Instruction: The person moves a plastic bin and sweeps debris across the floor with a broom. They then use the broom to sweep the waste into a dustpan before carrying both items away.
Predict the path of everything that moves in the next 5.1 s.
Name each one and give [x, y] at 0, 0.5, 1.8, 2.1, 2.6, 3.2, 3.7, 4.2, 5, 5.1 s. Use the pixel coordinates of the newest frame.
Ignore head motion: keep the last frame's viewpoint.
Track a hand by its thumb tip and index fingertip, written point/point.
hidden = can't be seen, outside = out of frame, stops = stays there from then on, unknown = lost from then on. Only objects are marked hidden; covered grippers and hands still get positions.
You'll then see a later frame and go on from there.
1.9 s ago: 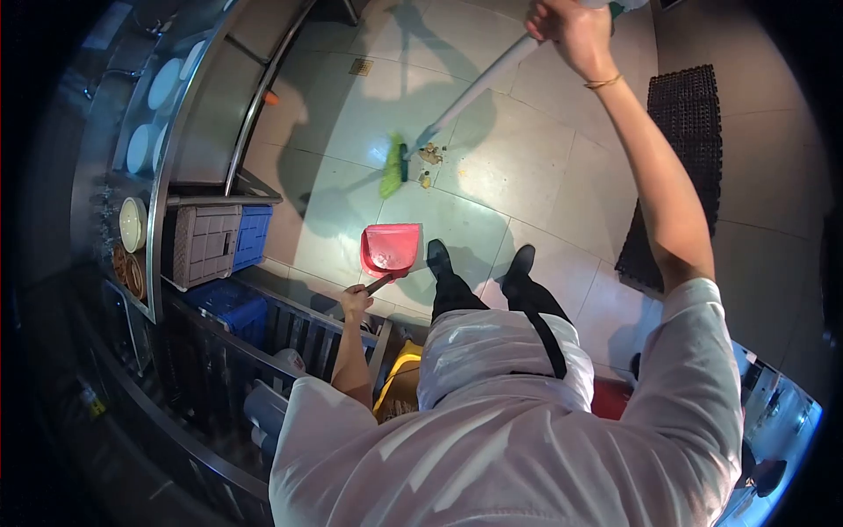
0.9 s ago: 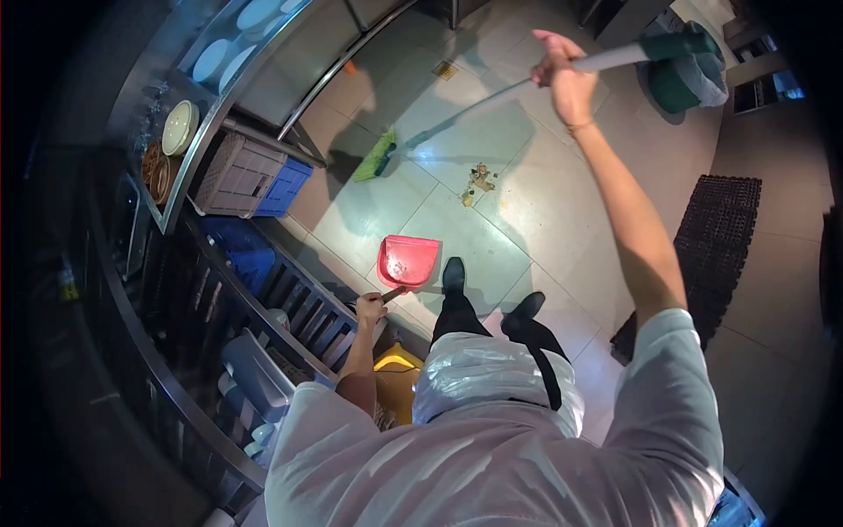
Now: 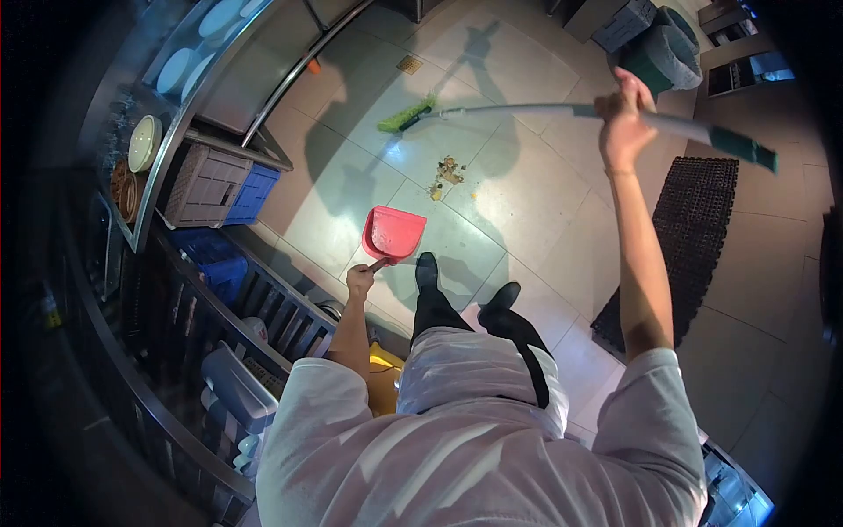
broom with green bristles and grey handle: [547, 109] [602, 194] [548, 231] [580, 206] [554, 208] [587, 210] [537, 204] [578, 212] [579, 239] [578, 227]
red dustpan with black handle: [394, 235] [398, 221] [414, 197] [418, 193] [418, 192] [417, 193] [408, 196] [400, 206] [384, 217] [383, 219]
pile of food scraps: [447, 175] [447, 175] [441, 182] [443, 183] [448, 177] [418, 194] [410, 199] [398, 208] [379, 224] [377, 226]
left hand: [368, 271]/[365, 265] [380, 245]/[379, 244] [400, 227]/[400, 223] [407, 216]/[408, 212] [415, 214]/[413, 208] [416, 214]/[418, 205] [415, 219]/[413, 210] [380, 236]/[381, 227] [365, 245]/[366, 236] [358, 252]/[359, 244]
right hand: [634, 80]/[619, 75] [736, 190]/[722, 177] [582, 218]/[563, 241] [651, 195]/[623, 210] [591, 195]/[577, 219] [669, 209]/[644, 230] [576, 177]/[570, 207] [661, 216]/[639, 241] [686, 249]/[662, 280] [672, 234]/[649, 261]

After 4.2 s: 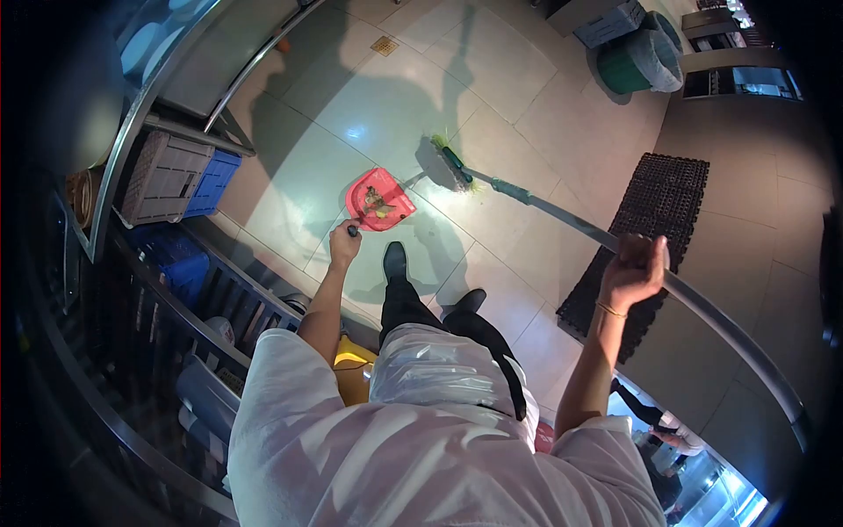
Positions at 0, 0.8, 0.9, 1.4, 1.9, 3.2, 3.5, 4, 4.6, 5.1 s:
broom with green bristles and grey handle: [586, 228] [588, 256] [586, 244] [493, 226] [567, 225] [477, 354] [456, 394] [546, 390] [559, 413] [635, 397]
red dustpan with black handle: [378, 200] [360, 212] [358, 214] [344, 227] [353, 246] [360, 331] [358, 338] [377, 341] [430, 370] [442, 366]
pile of food scraps: [377, 203] [356, 219] [353, 222] [336, 234] [350, 258] [360, 342] [360, 350] [382, 355] [435, 383] [447, 376]
left hand: [356, 232]/[357, 223] [340, 242]/[341, 232] [332, 250]/[333, 240] [339, 246]/[336, 238] [337, 286]/[334, 277] [371, 357]/[364, 353] [376, 355]/[369, 352] [387, 366]/[379, 364] [435, 382]/[430, 380] [438, 385]/[431, 384]
right hand: [666, 241]/[644, 261] [689, 276]/[664, 301] [677, 260]/[653, 282] [548, 190]/[536, 219] [665, 210]/[649, 232] [525, 343]/[527, 357] [418, 385]/[437, 395] [633, 389]/[622, 396] [524, 417]/[534, 418] [691, 395]/[684, 403]

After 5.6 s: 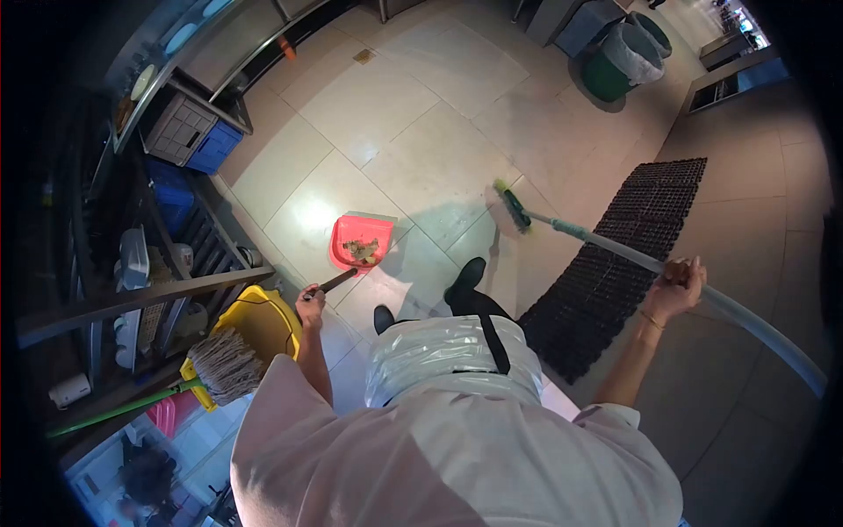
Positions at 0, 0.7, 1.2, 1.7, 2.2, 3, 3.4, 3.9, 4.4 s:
broom with green bristles and grey handle: [632, 256] [443, 222] [419, 234] [366, 248] [421, 248] [380, 234] [610, 292] [695, 281] [705, 281]
red dustpan with black handle: [361, 242] [321, 265] [316, 262] [307, 271] [308, 275] [301, 286] [338, 242] [526, 109] [692, 28]
pile of food scraps: [361, 249] [317, 273] [313, 268] [303, 277] [305, 280] [301, 294] [335, 250] [527, 116] [691, 31]
left hand: [319, 289]/[315, 283] [304, 289]/[306, 281] [302, 286]/[304, 280] [303, 297]/[301, 290] [301, 296]/[300, 291] [294, 318]/[292, 312] [305, 267]/[304, 266] [493, 63]/[486, 67] outside
right hand: [698, 259]/[686, 280] [430, 196]/[435, 219] [485, 186]/[483, 212] [362, 224]/[368, 238] [488, 197]/[488, 228] [416, 177]/[424, 197] [707, 309]/[693, 330] [697, 260]/[691, 267] [711, 271]/[707, 275]

